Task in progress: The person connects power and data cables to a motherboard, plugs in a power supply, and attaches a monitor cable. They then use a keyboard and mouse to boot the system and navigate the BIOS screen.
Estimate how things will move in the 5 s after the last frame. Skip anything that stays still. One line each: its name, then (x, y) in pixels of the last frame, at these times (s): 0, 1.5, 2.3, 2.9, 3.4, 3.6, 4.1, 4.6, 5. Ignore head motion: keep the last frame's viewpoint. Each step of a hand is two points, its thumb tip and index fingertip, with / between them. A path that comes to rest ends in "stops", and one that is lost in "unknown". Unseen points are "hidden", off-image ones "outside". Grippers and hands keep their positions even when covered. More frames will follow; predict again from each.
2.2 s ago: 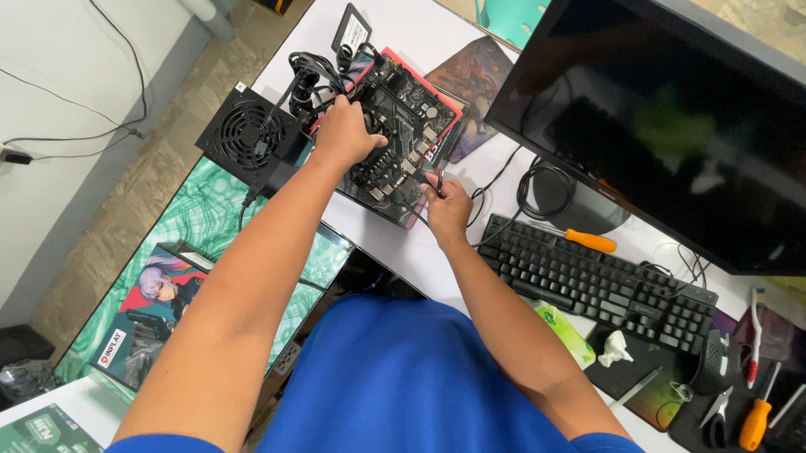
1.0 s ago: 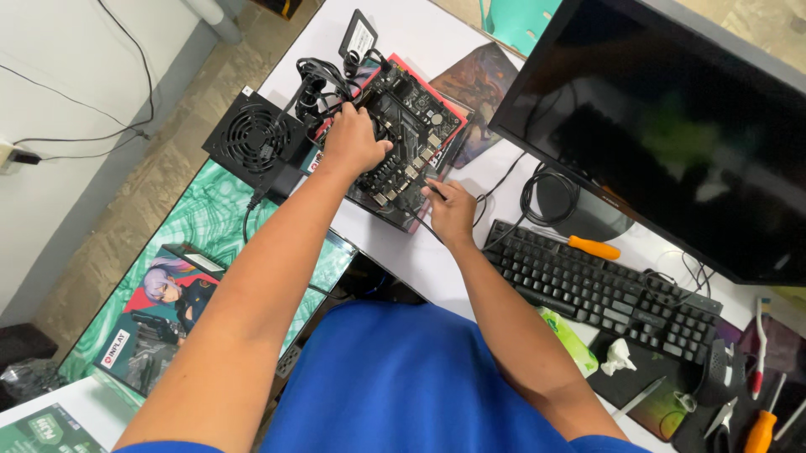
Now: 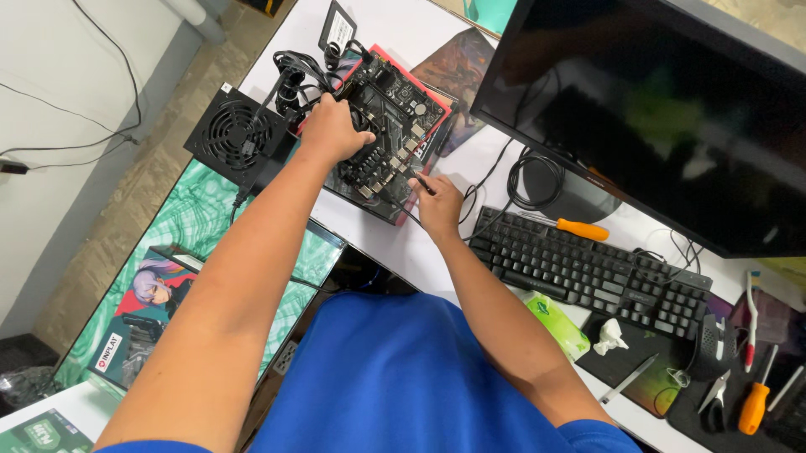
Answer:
black USB cable: (424, 184) (426, 187) (416, 171) (417, 163) (406, 189) stops
green tissue pack: (558, 325) (558, 325) (558, 325) (558, 325) (558, 325) (508, 327) (594, 382) (690, 436) (695, 442)
black motherboard with cooler: (383, 128) (380, 127) (383, 128) (375, 129) (358, 128) stops
silver tweezers: (630, 377) (630, 377) (630, 377) (630, 377) (630, 377) (630, 377) (630, 377) (630, 377) (652, 390)
left hand: (373, 142)/(343, 116) (374, 139)/(345, 115) (373, 140)/(345, 113) (369, 140)/(340, 111) (368, 154)/(362, 121) (405, 190)/(413, 162) (406, 266)/(419, 249) (453, 306)/(464, 289) (477, 323)/(487, 308)
right hand: (411, 183)/(417, 173) (413, 188)/(424, 176) (405, 174)/(410, 169) (397, 172)/(397, 168) (490, 327)/(537, 273) (503, 352)/(533, 297) (616, 406)/(632, 394) (634, 388)/(663, 396) (631, 393)/(651, 395)

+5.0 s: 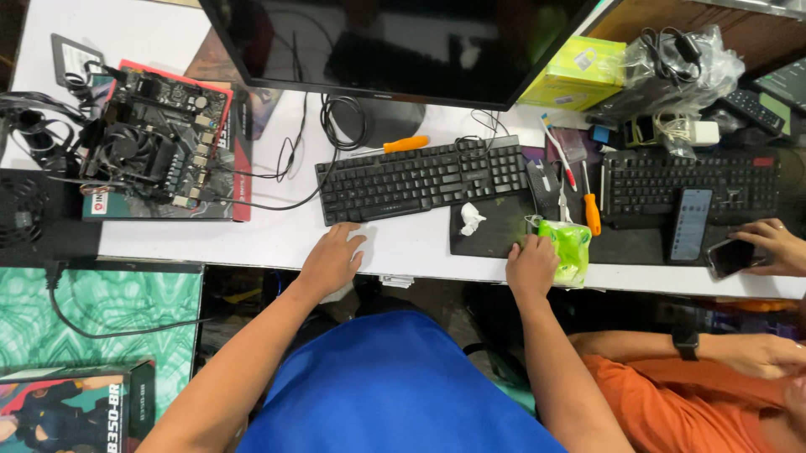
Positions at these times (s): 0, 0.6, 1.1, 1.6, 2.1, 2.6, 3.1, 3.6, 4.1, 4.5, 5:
green tissue pack: (565, 250) (577, 259) (578, 256) (583, 252) (613, 179) (602, 176) stops
black keyboard: (423, 180) (423, 180) (423, 180) (423, 180) (423, 180) (423, 180) (422, 174) (404, 182) (390, 184) (400, 168) (400, 168)
black computer mouse: (543, 186) (543, 186) (543, 186) (543, 186) (543, 186) (543, 186) (539, 185) (522, 204) stops
crumpled white tissue: (471, 219) (471, 219) (471, 219) (471, 219) (471, 219) (471, 219) (471, 219) (471, 219) (473, 223) (564, 187) (564, 187)
silver tweezers: (526, 234) (538, 249) hidden hidden hidden hidden hidden hidden hidden hidden hidden
small clear ring-shaped piece: (533, 220) (533, 220) (533, 220) (533, 220) (533, 220) (534, 226) (572, 244) (572, 244) (572, 244) (572, 244) hidden
left hand: (360, 256)/(364, 239) (368, 254)/(372, 241) (364, 258)/(369, 247) (357, 257)/(359, 248) (358, 248)/(360, 238) (358, 232)/(360, 219) (385, 228)/(382, 164) (344, 221)/(352, 149) (324, 215)/(344, 147) (349, 225)/(350, 182) (324, 266)/(315, 244)
right hand: (515, 247)/(528, 238) (537, 266)/(547, 264) (544, 268)/(560, 268) (555, 265)/(569, 262) (577, 177)/(598, 172) (525, 220)/(533, 222) (537, 208)/(562, 197) (507, 217)/(541, 206) (479, 226)/(479, 220) (473, 151)/(466, 142) (412, 133)/(410, 125)

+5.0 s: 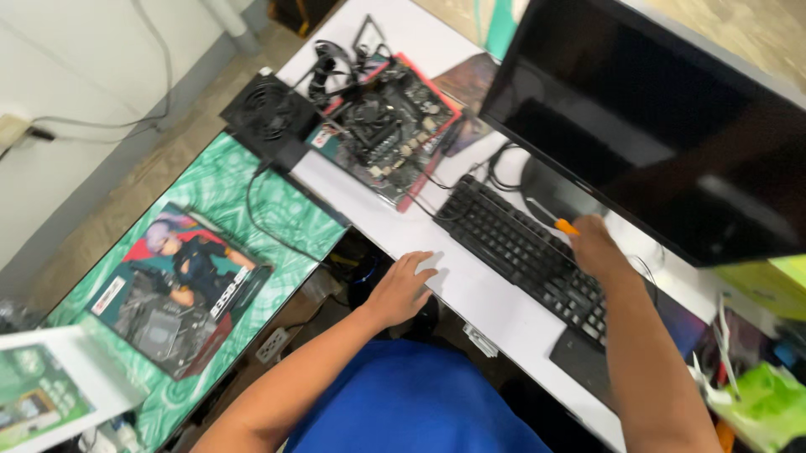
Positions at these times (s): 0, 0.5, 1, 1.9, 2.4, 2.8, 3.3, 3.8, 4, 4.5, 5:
orange-handled screwdriver: (568, 228) (491, 272) (482, 273) (546, 221) (556, 206) (551, 208) stops
black power supply unit: (270, 117) (270, 117) (270, 117) (270, 117) (270, 117) (262, 101) (282, 110) stops
left hand: (428, 294)/(435, 272) (470, 273)/(478, 272) (374, 242)/(380, 240) (310, 211)/(316, 208) (276, 140)/(282, 136) (263, 77)/(267, 64) (285, 123)/(268, 60) (291, 112)/(262, 53) (293, 106)/(265, 55) (283, 102)/(271, 58) (279, 96)/(269, 66)
right hand: (571, 232)/(573, 225) (474, 275)/(481, 272) (468, 277)/(477, 267) (530, 222)/(534, 208) (503, 182)/(505, 168) (341, 70)/(324, 69) (372, 61)/(358, 37) (354, 80)/(370, 64) (351, 88)/(374, 67) (342, 86)/(367, 64) (383, 34)/(395, 22)

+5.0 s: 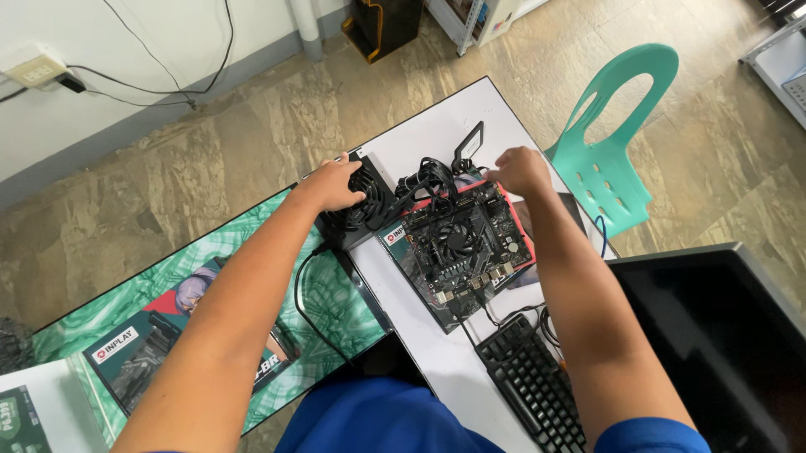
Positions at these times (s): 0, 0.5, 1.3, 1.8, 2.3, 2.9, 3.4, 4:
black power cord: (312, 327) (312, 327) (312, 327) (312, 327) (312, 327) (320, 347) (309, 334) (298, 332)
left hand: (360, 199)/(358, 162) (359, 204)/(357, 164) (324, 198)/(333, 179) (357, 236)/(367, 214) (371, 245)/(377, 236) (312, 288)/(298, 267) (314, 258)/(312, 257) (313, 257)/(309, 259)
right hand: (485, 177)/(499, 166) (483, 181)/(494, 178) (417, 285)/(436, 286) (417, 286)/(432, 292) (462, 328)/(463, 327) (391, 353)/(402, 361) (330, 245)/(349, 212) (322, 237)/(369, 174)

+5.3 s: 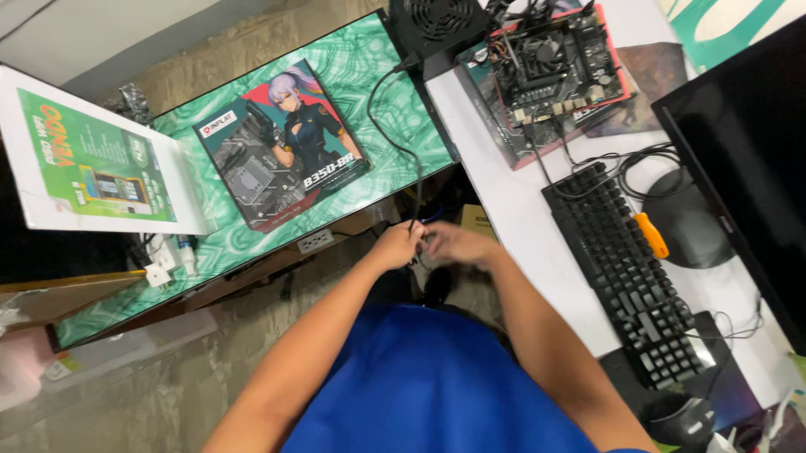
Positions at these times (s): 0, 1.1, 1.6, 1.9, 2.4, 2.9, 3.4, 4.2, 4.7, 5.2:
black power cord: (418, 208) (326, 257) (354, 237) (357, 249) (359, 254) (365, 224) (347, 252) (375, 217) (377, 217) (390, 212)
left hand: (427, 223)/(428, 232) (339, 222)/(357, 238) (356, 276)/(334, 233) (366, 244)/(383, 248) (359, 248)/(367, 259) (326, 289)/(325, 294) (297, 286)/(295, 287) (305, 230)/(300, 227) (314, 221)/(306, 214) (322, 217)/(314, 211)
right hand: (427, 255)/(415, 236) (423, 284)/(427, 278) (421, 293)/(418, 285) (352, 313)/(355, 305) (380, 348)/(376, 339) (349, 224)/(358, 199) (299, 196)/(309, 152) (415, 285)/(422, 274) (420, 288)/(424, 277) (414, 288)/(416, 278)

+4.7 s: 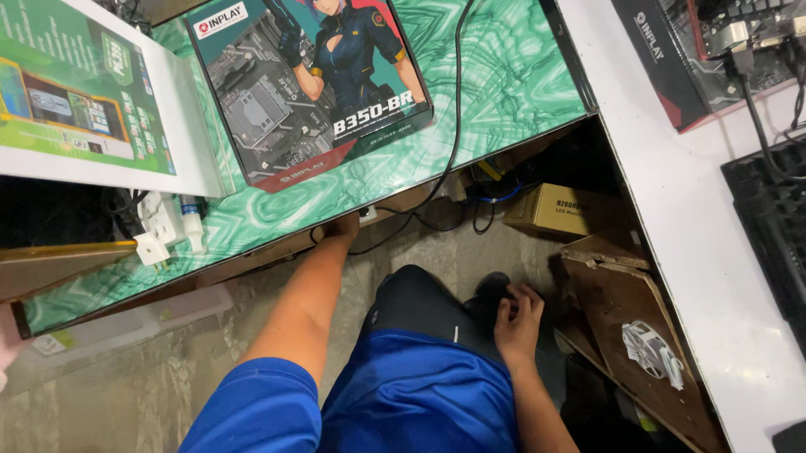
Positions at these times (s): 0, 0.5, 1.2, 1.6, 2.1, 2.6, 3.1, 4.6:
black power cord: (432, 195) (448, 190) (455, 180) (447, 163) (431, 32) stops
left hand: (358, 195)/(348, 184) (368, 190)/(357, 181) (379, 182)/(364, 174) (420, 285)/(407, 266) (798, 174)/outside outside outside outside
right hand: (503, 297)/(508, 283) (494, 296)/(496, 282) (365, 240)/(368, 229) (438, 172)/(444, 170) outside outside outside outside

